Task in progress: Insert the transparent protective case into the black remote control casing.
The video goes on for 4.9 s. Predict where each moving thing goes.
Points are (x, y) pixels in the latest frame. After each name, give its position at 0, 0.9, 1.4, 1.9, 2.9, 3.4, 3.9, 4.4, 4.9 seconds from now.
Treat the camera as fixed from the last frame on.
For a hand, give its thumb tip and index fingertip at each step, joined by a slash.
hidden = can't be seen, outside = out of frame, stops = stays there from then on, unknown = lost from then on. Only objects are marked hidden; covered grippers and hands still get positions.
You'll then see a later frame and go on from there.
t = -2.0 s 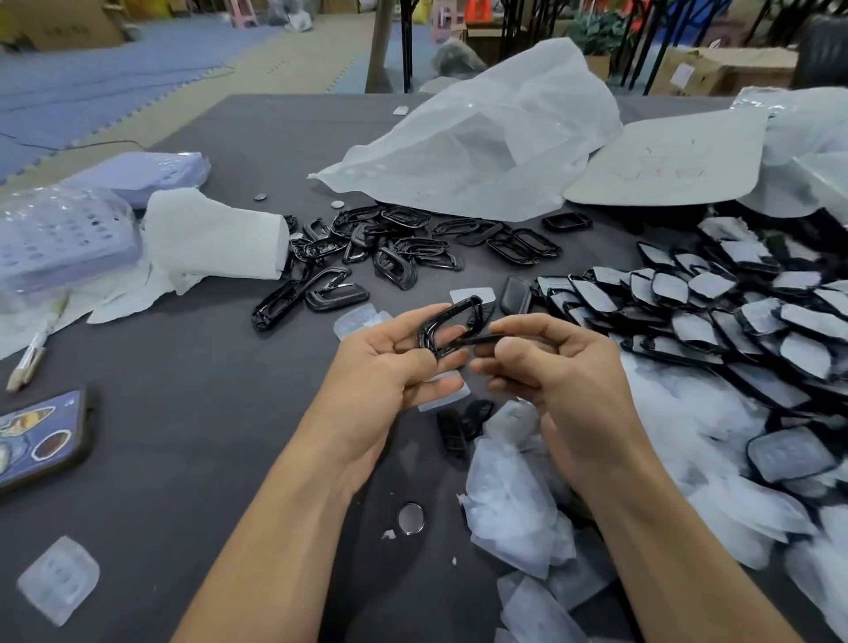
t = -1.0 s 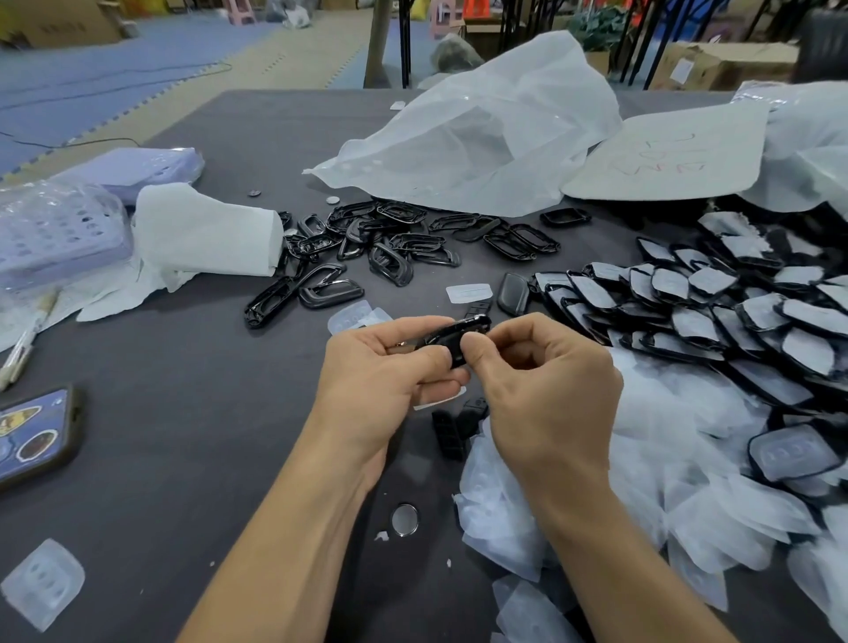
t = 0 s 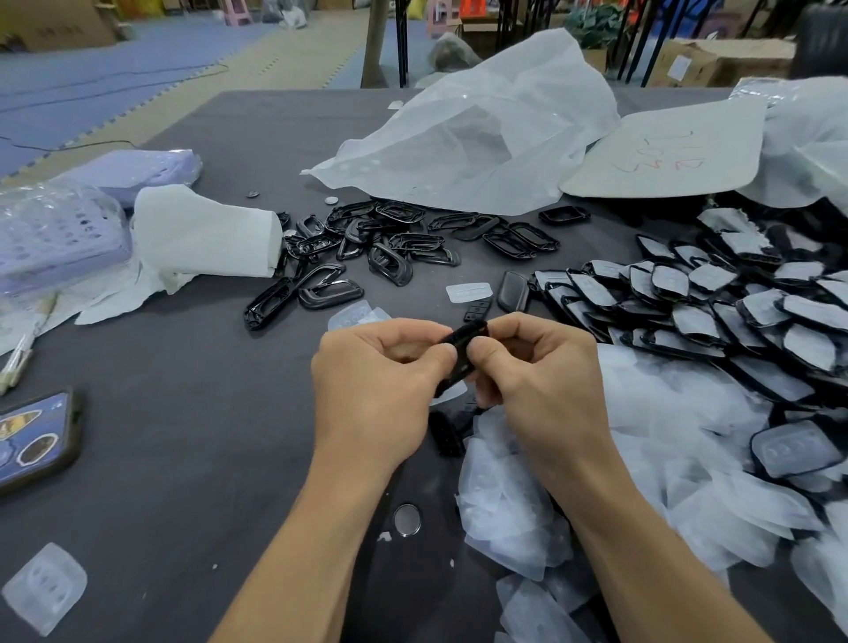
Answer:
black remote casing: (457, 353) (401, 357) (430, 357) (437, 357) (442, 358) (443, 361) (432, 354) (406, 350) (412, 353)
black button insert: (457, 355) (399, 358) (430, 358) (436, 358) (441, 359) (442, 362) (431, 356) (404, 351) (411, 354)
translucent protective case: (469, 292) (450, 298) (470, 334) (455, 351) (472, 338) (479, 312) (460, 291) (454, 300) (446, 294)
left hand: (447, 350)/(451, 336) (391, 367)/(394, 327) (415, 364)/(425, 327) (431, 362)/(443, 322) (430, 360)/(442, 322) (433, 367)/(445, 324) (423, 359)/(430, 319) (403, 350)/(404, 304) (406, 356)/(415, 309)
right hand: (472, 344)/(469, 354) (454, 294)/(454, 299) (474, 315)/(466, 321) (456, 338)/(447, 325) (459, 314)/(460, 321) (480, 305)/(480, 301) (452, 330)/(463, 292) (484, 299)/(450, 293) (434, 307)/(433, 311)

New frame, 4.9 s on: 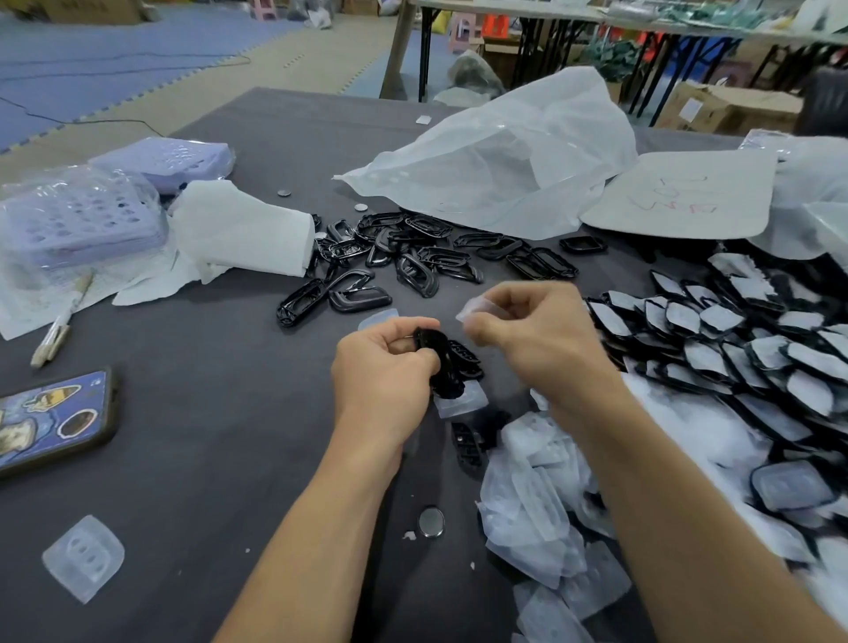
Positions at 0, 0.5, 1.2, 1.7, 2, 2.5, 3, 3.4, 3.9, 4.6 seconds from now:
black remote casing: (439, 363) (452, 362) (480, 368) (490, 360) (495, 360) (484, 361) (478, 361) (485, 364) (480, 364) (480, 357)
translucent protective case: (478, 312) (470, 361) (475, 363) (490, 351) (494, 357) (483, 360) (477, 359) (485, 364) (480, 364) (476, 356)
left hand: (432, 366)/(446, 322) (448, 359)/(460, 329) (485, 371)/(491, 334) (486, 375)/(512, 336) (483, 357)/(506, 328) (464, 349)/(480, 327) (455, 344)/(466, 333) (467, 341)/(479, 335) (451, 342)/(471, 335) (452, 351)/(459, 342)
right hand: (464, 322)/(465, 326) (461, 353)/(460, 344) (476, 345)/(482, 343) (497, 332)/(509, 369) (498, 338)/(517, 361) (487, 351)/(497, 354) (491, 357)/(493, 355) (507, 355)/(493, 352) (506, 352)/(484, 344) (478, 383)/(478, 337)

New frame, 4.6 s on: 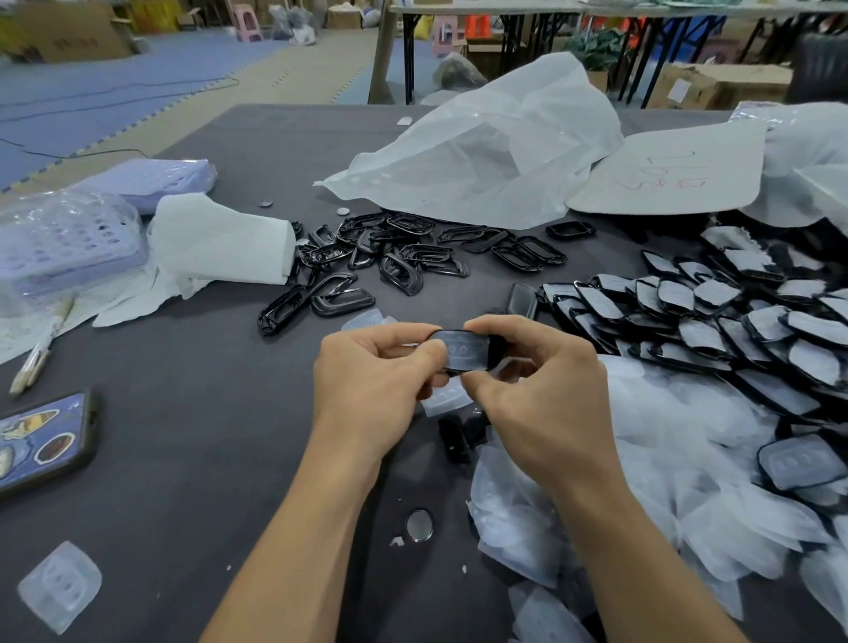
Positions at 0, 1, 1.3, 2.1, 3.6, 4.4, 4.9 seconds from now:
black remote casing: (343, 304) (351, 313) (353, 315) (439, 313) (455, 336) (492, 344) (474, 344)
black button insert: hidden hidden hidden (473, 361) (462, 343) (488, 346) (472, 345)
black remote casing: hidden hidden (265, 387) (286, 382) stops
left hand: (437, 346)/(443, 336) (336, 324)/(363, 296) (347, 321)/(361, 318) (434, 326)/(442, 322) (450, 323)/(463, 315) (462, 346)/(484, 345) (464, 337)/(466, 323)
right hand: (464, 377)/(460, 330) (495, 355)/(474, 313) (523, 373)/(473, 325) (486, 341)/(478, 359) (469, 327)/(465, 344) (488, 317)/(487, 342) (474, 342)/(474, 350)

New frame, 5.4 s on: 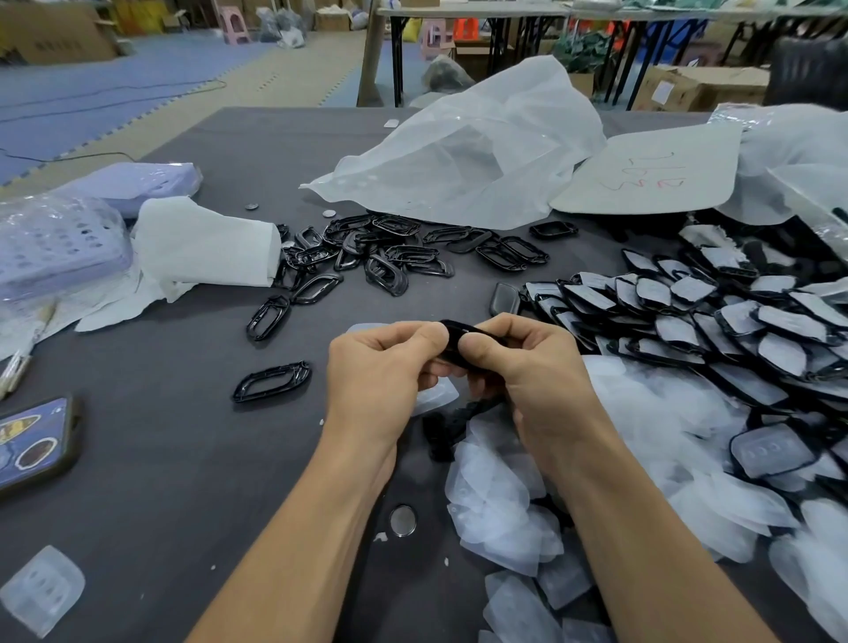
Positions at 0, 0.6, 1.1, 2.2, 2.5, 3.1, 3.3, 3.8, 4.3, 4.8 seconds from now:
black remote casing: (470, 346) (464, 348) (429, 334) (409, 338) (416, 344) (436, 354) (442, 361) (432, 349) (448, 359) (455, 361)
black button insert: (468, 347) (463, 349) (429, 336) (409, 338) (416, 344) (436, 356) (440, 362) (432, 351) hidden hidden
translucent protective case: (435, 394) (435, 394) (435, 394) (461, 342) (462, 345) (449, 337) (458, 351) (467, 337) (452, 363) (452, 361)
left hand: (442, 328)/(459, 329) (451, 333)/(456, 332) (414, 331)/(432, 319) (387, 328)/(402, 315) (401, 332)/(422, 324) (423, 341)/(442, 331) (438, 344)/(461, 335) (418, 339)/(436, 325) (449, 345)/(437, 340) (423, 342)/(445, 338)
right hand: (454, 343)/(466, 350) (461, 341)/(464, 340) (458, 335)/(453, 334) (467, 339)/(447, 325) (457, 336)/(449, 343) (454, 336)/(442, 337) (442, 359)/(442, 346) (467, 321)/(466, 329) (444, 351)/(447, 353) (447, 345)/(454, 343)

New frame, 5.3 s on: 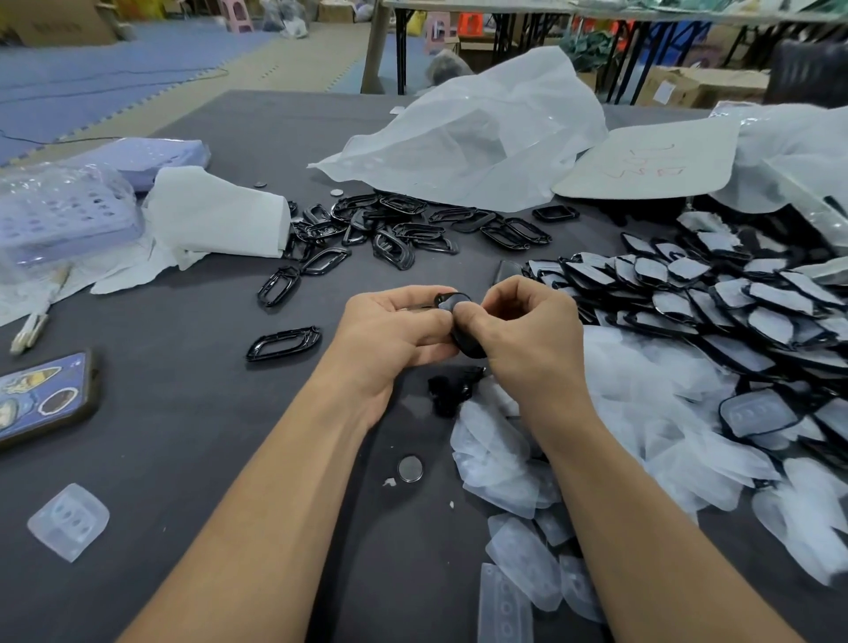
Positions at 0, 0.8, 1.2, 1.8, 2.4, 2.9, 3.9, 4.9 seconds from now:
black remote casing: (464, 325) (457, 313) (451, 312) (451, 317) (449, 313) (446, 309) hidden hidden
translucent protective case: (462, 320) (456, 312) (451, 312) (451, 317) (449, 313) (441, 308) hidden hidden
black remote casing: (284, 345) (284, 345) (284, 345) (284, 345) (284, 345) (284, 345) (291, 338) (402, 305)
left hand: (452, 323)/(457, 302) (443, 304)/(446, 295) (432, 303)/(436, 296) (448, 294)/(444, 284) (435, 294)/(440, 291) (433, 323)/(438, 300) (289, 338)/(311, 306) (411, 304)/(403, 286)
right hand: (456, 302)/(479, 318) (458, 311)/(457, 316) (455, 317)/(453, 315) (458, 312)/(451, 307) (466, 301)/(458, 302) (449, 321)/(447, 298) (496, 303)/(514, 250) (458, 302)/(450, 312)

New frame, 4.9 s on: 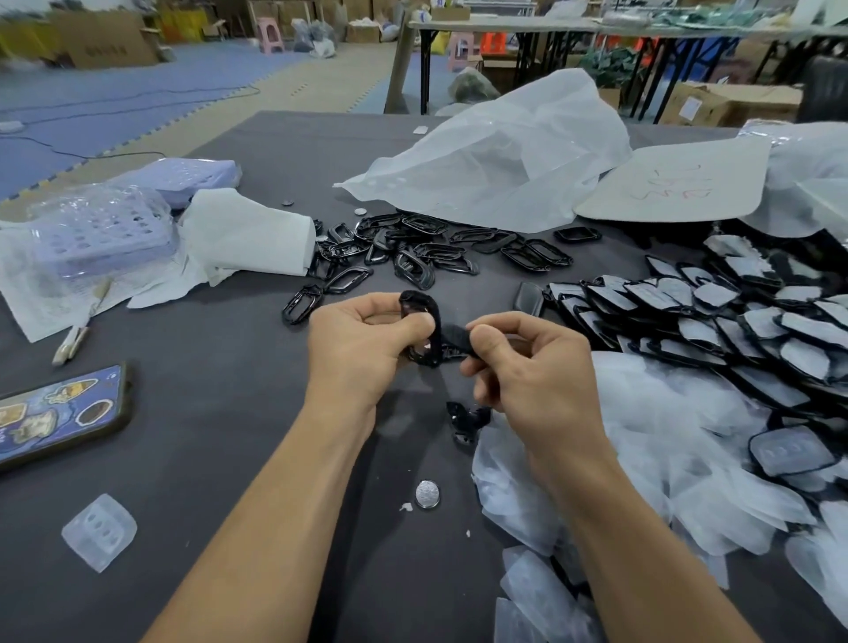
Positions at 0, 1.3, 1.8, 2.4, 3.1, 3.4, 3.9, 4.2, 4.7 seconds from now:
black remote casing: (421, 329) (460, 350) (456, 360) (465, 349) (468, 345) (473, 345) (467, 358) (458, 347) (380, 292)
black button insert: (458, 339) (491, 334) (474, 340) (475, 338) (466, 348) (471, 345) (465, 358) (458, 349) (383, 291)
left hand: (430, 327)/(423, 310) (450, 333)/(458, 325) (452, 340)/(458, 332) (455, 334)/(465, 325) (464, 343)/(467, 320) (466, 362)/(472, 318) (462, 347)/(465, 329) (447, 338)/(453, 319) (377, 304)/(372, 296)
right hand: (478, 328)/(469, 338) (502, 328)/(502, 337) (492, 339)/(482, 324) (479, 336)/(482, 331) (473, 344)/(472, 334) (477, 356)/(476, 346) (472, 374)/(472, 360) (473, 356)/(467, 356) (421, 386)/(412, 338)

